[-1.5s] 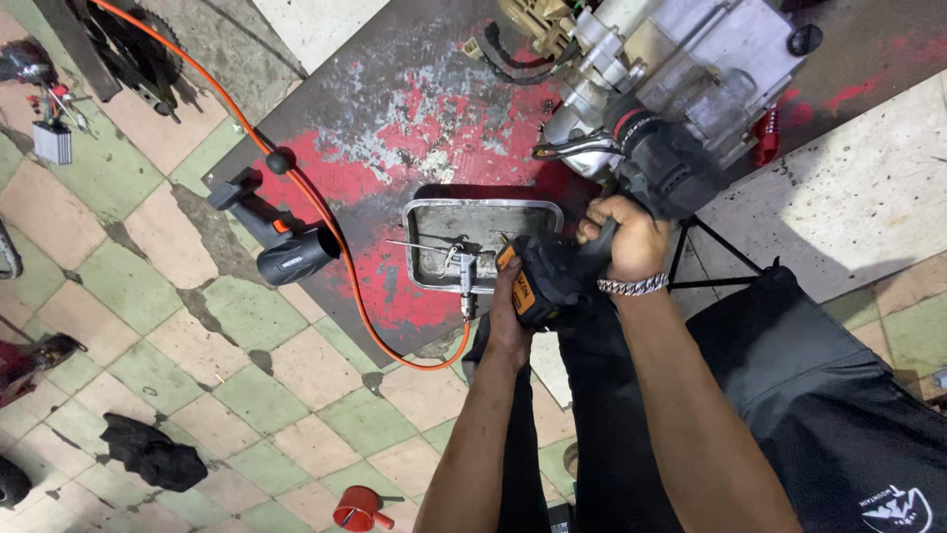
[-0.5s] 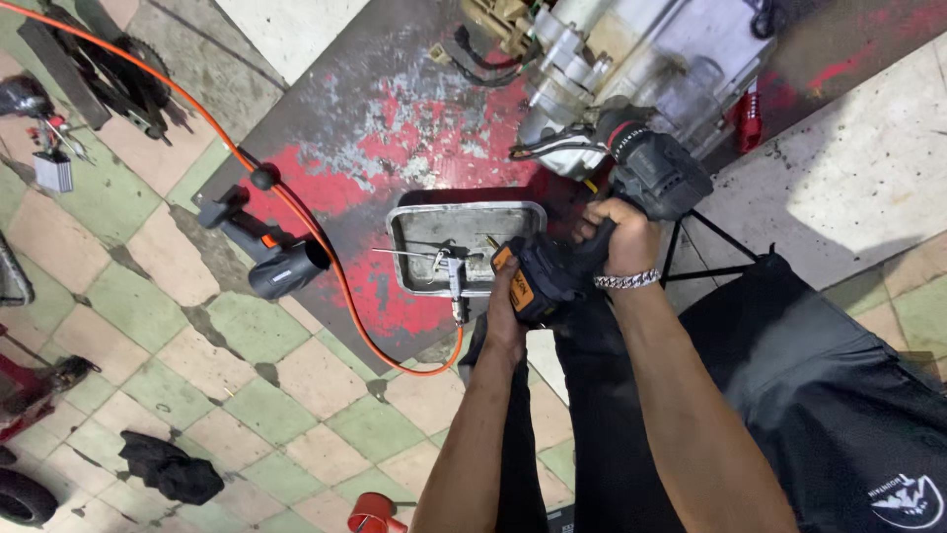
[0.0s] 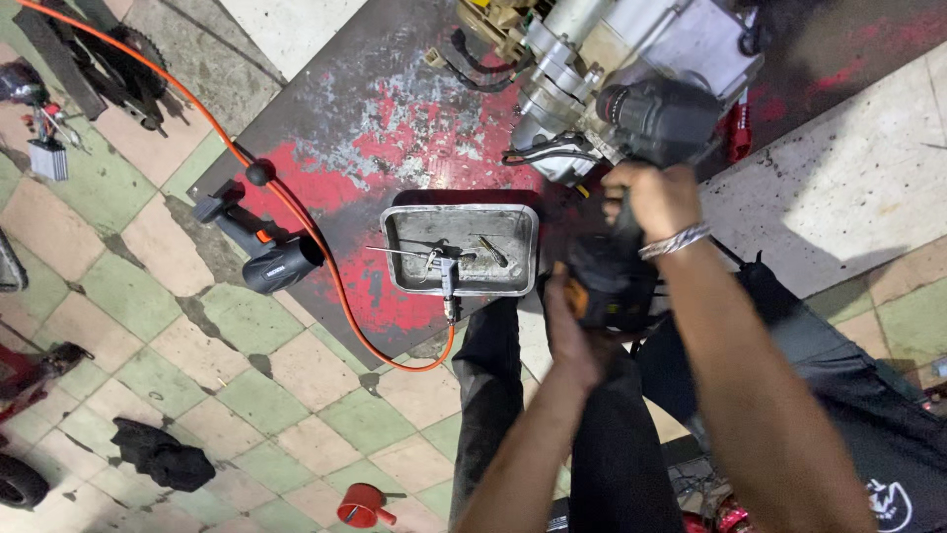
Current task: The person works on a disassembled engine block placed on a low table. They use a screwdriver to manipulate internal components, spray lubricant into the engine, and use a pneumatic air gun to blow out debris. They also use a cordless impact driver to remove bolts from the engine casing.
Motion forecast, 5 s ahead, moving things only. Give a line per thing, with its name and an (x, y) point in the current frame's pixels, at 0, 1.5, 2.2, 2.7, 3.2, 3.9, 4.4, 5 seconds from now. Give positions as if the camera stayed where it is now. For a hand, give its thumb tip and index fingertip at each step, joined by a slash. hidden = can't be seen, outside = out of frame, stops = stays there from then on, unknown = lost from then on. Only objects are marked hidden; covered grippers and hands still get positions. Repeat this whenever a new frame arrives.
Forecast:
gray cordless drill with orange-labeled battery: (639, 166) outside outside outside outside outside outside outside
left hand: (555, 271)/(598, 259) (790, 56)/outside (797, 19)/outside (798, 45)/outside (820, 25)/outside (802, 30)/outside (814, 29)/outside (800, 27)/outside
right hand: (615, 175)/(616, 177) outside outside outside outside outside outside outside

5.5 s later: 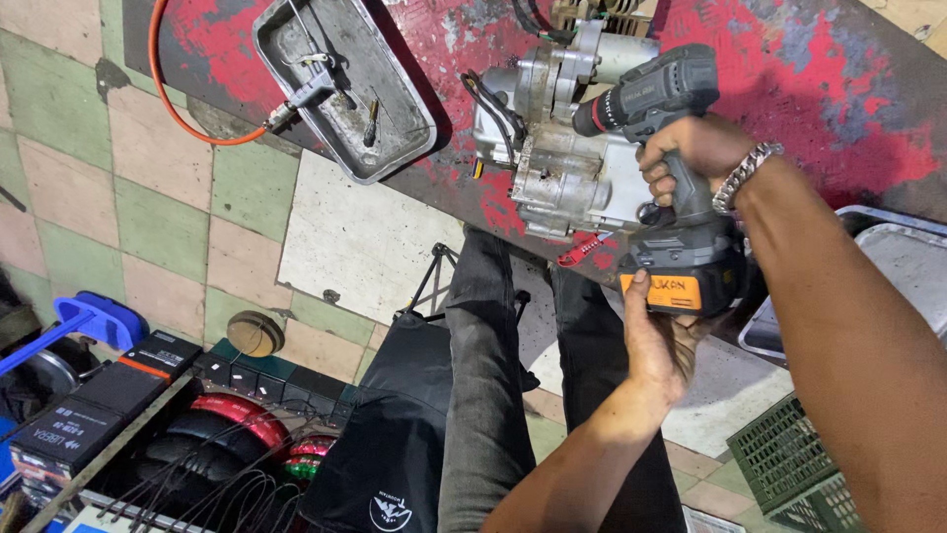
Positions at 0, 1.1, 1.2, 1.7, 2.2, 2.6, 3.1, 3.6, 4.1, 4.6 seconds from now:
gray cordless drill with orange-labeled battery: (679, 175) (569, 220) (568, 226) (568, 223) (565, 218) (593, 242) (604, 291) (593, 313) (586, 311) (586, 325)
left hand: (638, 278)/(675, 264) (466, 278)/(496, 276) (464, 280)/(495, 279) (462, 265)/(480, 267) (459, 271)/(477, 267) (477, 277)/(476, 270) (481, 339)/(473, 311) (529, 222)/(525, 219) (505, 232)/(508, 224) (570, 224)/(578, 224)
right hand: (642, 159)/(652, 162) (558, 204)/(557, 209) (559, 212)/(558, 219) (562, 203)/(563, 209) (561, 201)/(564, 209) (590, 227)/(579, 214) (629, 292)/(583, 286) (622, 309)/(568, 310) (574, 315)/(557, 311) (577, 337)/(566, 328)

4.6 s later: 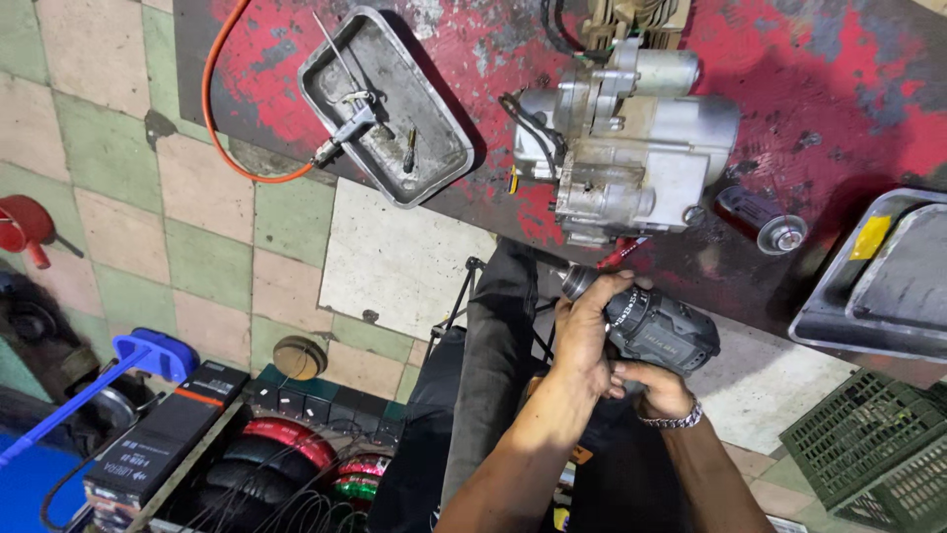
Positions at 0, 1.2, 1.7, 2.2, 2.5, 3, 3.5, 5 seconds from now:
gray cordless drill with orange-labeled battery: (636, 363) (633, 384) (635, 384) (654, 387) (655, 395) (647, 396) (646, 331) (609, 245)
left hand: (621, 277)/(628, 275) (544, 272)/(545, 291) (536, 303)/(546, 278) (533, 317)/(547, 296) (551, 306)/(551, 291) (556, 298)/(556, 274) (532, 359)/(518, 329) (506, 266)/(524, 266)
right hand: (623, 367)/(611, 357) (612, 399)/(602, 377) (624, 405)/(618, 378) (656, 417)/(631, 399) (644, 414)/(625, 386) (634, 398)/(621, 381) (645, 315)/(630, 314) (598, 223)/(595, 229)

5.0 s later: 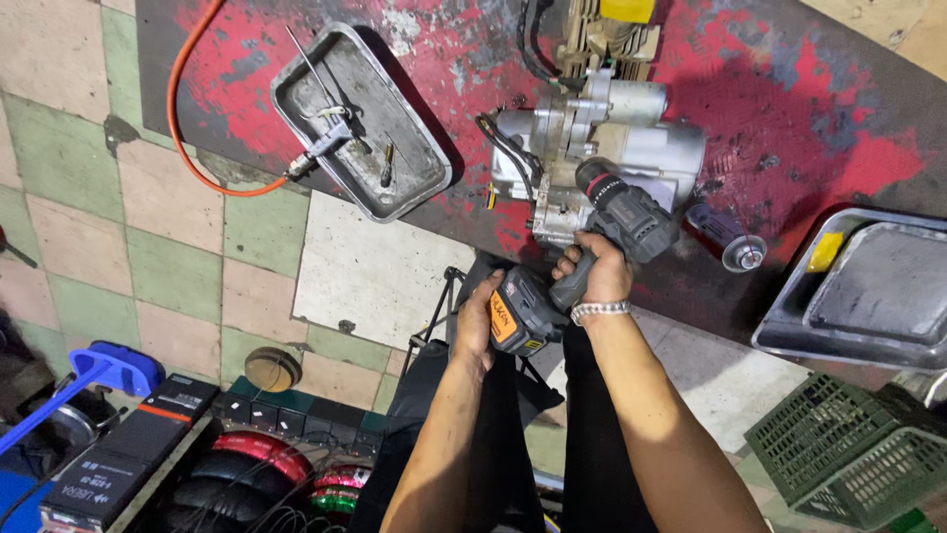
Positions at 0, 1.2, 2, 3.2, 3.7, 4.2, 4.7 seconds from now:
gray cordless drill with orange-labeled battery: (593, 255) (620, 247) (631, 230) (596, 256) (581, 252) (576, 266) (557, 300)
left hand: (494, 276)/(511, 275) (519, 267)/(531, 262) (526, 254)/(539, 249) (506, 298)/(525, 297) (508, 300)/(535, 296) (505, 312)/(535, 316) (491, 332)/(522, 337)
right hand: (583, 233)/(579, 239) (614, 226)/(610, 229) (626, 208)/(622, 213) (580, 235)/(580, 240) (565, 231)/(565, 236) (557, 247)/(558, 254) (545, 278)/(549, 279)

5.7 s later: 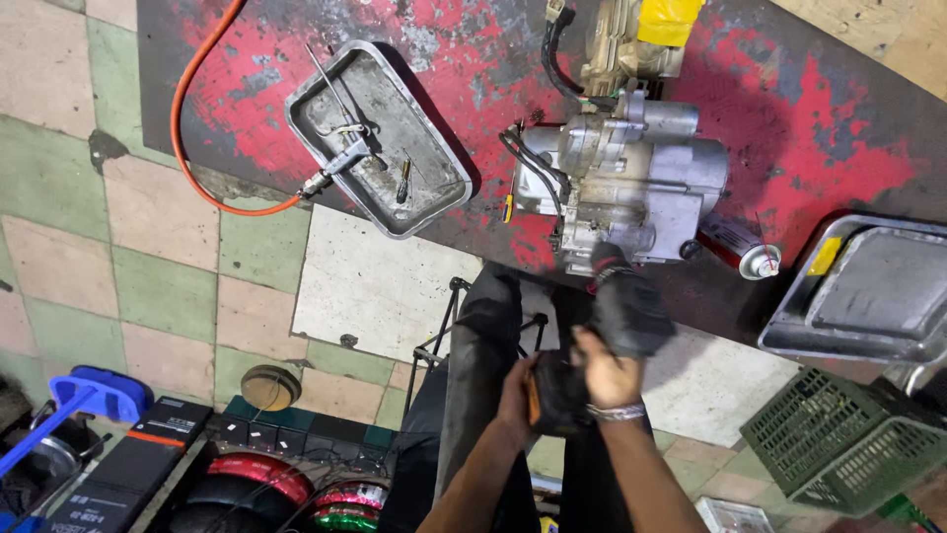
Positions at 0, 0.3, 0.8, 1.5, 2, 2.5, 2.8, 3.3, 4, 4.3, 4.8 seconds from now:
gray cordless drill with orange-labeled battery: (599, 338) (624, 329) (629, 313) (650, 293) (634, 303) (565, 335) (517, 331) (453, 305) (440, 289) (443, 292) (390, 282)
left hand: (532, 353)/(561, 360) (540, 347)/(565, 347) (564, 342)/(598, 338) (602, 339)/(643, 329) (556, 336)/(579, 333) (468, 311)/(476, 311) (450, 255)/(436, 266) (440, 231)/(427, 212) (449, 227)/(429, 200) (445, 225)/(426, 204) (344, 231)/(336, 213)
right hand: (581, 333)/(591, 318) (605, 316)/(609, 316) (606, 290)/(605, 285) (620, 272)/(627, 271) (612, 285)/(612, 285) (554, 313)/(551, 319) (516, 306)/(509, 307) (470, 297)/(472, 290) (464, 286)/(467, 279) (467, 288)/(471, 280) (418, 276)/(415, 257)

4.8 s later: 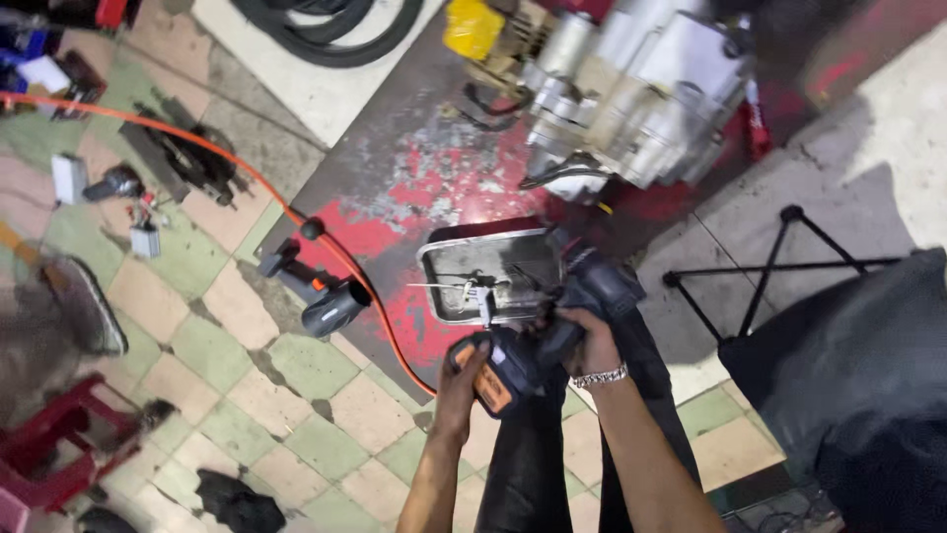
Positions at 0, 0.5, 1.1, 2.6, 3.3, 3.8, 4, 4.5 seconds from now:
gray cordless drill with orange-labeled battery: (559, 329) (396, 182) (384, 156) stops
metal air blow gun with orange hose: (482, 299) (467, 298) (450, 296) (564, 263) (637, 263) (538, 323) (483, 312) (472, 267)
left hand: (481, 343)/(477, 335) (419, 238)/(423, 240) (469, 303)/(443, 306) (528, 403)/(526, 425) (542, 387)/(535, 409) (506, 431)/(495, 424) (483, 389)/(477, 384) (492, 320)/(480, 319)
right hand: (562, 303)/(547, 295) (433, 194)/(454, 181) (457, 193)/(465, 150) (562, 194)/(565, 196) (665, 197)/(663, 198) (546, 262)/(547, 267) (484, 298)/(491, 291) (639, 243)/(652, 240)

